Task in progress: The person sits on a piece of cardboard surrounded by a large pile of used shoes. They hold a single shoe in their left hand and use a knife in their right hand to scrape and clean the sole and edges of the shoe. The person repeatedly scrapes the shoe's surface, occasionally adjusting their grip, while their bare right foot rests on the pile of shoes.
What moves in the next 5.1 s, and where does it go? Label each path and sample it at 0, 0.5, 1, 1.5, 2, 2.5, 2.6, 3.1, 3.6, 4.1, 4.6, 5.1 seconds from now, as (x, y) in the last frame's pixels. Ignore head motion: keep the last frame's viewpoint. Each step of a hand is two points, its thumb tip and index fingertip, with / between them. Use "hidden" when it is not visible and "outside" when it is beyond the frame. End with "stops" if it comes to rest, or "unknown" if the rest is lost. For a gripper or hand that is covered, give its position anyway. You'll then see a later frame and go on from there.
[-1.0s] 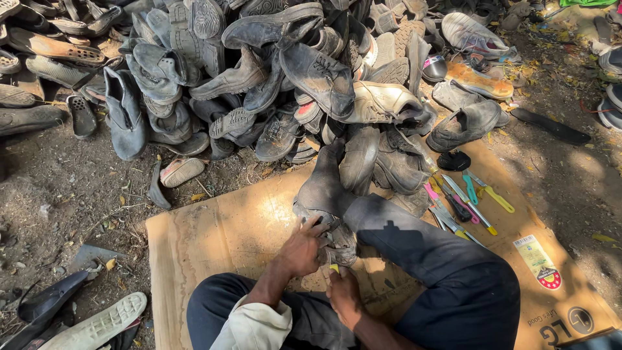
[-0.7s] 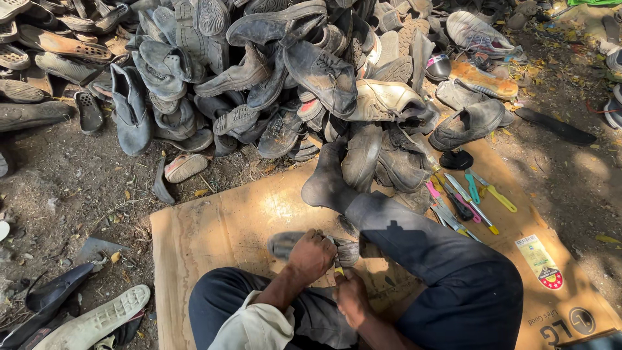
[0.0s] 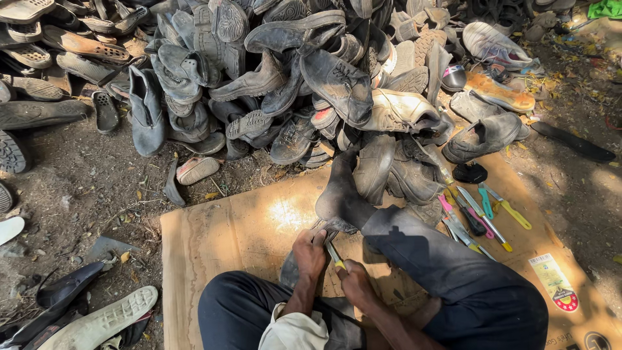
yellow-handled knife: (335, 257) (328, 280) (331, 270) (338, 261) (346, 301) (336, 316) (336, 312) (340, 262) (322, 238) (321, 281) (331, 295) (375, 272)
worn dark grey shoe: (306, 255) (320, 240) (322, 238) (326, 229) (333, 248) (334, 247) (333, 247) (319, 255) (318, 255) (322, 252) (327, 264) (333, 260)
left hand: (324, 232)/(321, 233) (314, 228)/(313, 227) (323, 273)/(312, 269) (332, 256)/(323, 253) (329, 251)/(331, 252) (322, 249)/(326, 249) (320, 248)/(325, 250) (301, 258)/(307, 266) (309, 271)/(307, 275) (301, 275)/(300, 268) (310, 304)/(310, 301) (158, 321)/(150, 314)
right hand: (337, 267)/(341, 274) (328, 286)/(332, 288) (331, 274)/(334, 273) (336, 264)/(340, 267) (343, 310)/(342, 311) (331, 314)/(335, 314) (333, 321)/(333, 325) (351, 272)/(352, 268) (330, 244)/(326, 233) (327, 287)/(326, 284) (340, 296)/(325, 293) (388, 288)/(382, 270)

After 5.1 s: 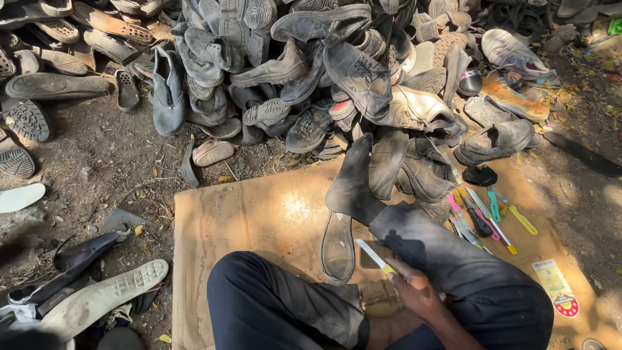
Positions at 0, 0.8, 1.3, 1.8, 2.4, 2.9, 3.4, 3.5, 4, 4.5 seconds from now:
yellow-handled knife: (378, 261) (377, 248) (399, 234) (404, 239) (399, 230) (405, 241) (379, 247) (370, 251) (322, 223) (328, 229)
worn dark grey shoe: (337, 247) (301, 262) hidden hidden hidden hidden hidden hidden hidden hidden
dusty grey lace-up shoe: (387, 163) (387, 163) (387, 163) (398, 146) (302, 211) (293, 210) (307, 203) (304, 203) (310, 198) (312, 197)
left hand: (173, 284)/(165, 279) (273, 263)/(277, 261) (371, 172)/(358, 160) (389, 163)/(379, 154) (286, 223)/(277, 218) (275, 220)/(271, 223) (307, 223)/(306, 220) (303, 222)/(302, 220) (316, 237)/(314, 234) (314, 239)/(315, 235)
right hand: (389, 276)/(385, 260) (385, 265)/(384, 251) (398, 252)/(401, 242) (402, 255)/(404, 244) (397, 248)/(397, 238) (402, 259)/(402, 247) (385, 268)/(382, 256) (378, 270)/(376, 260) (333, 229)/(336, 229) (337, 235)/(339, 245)

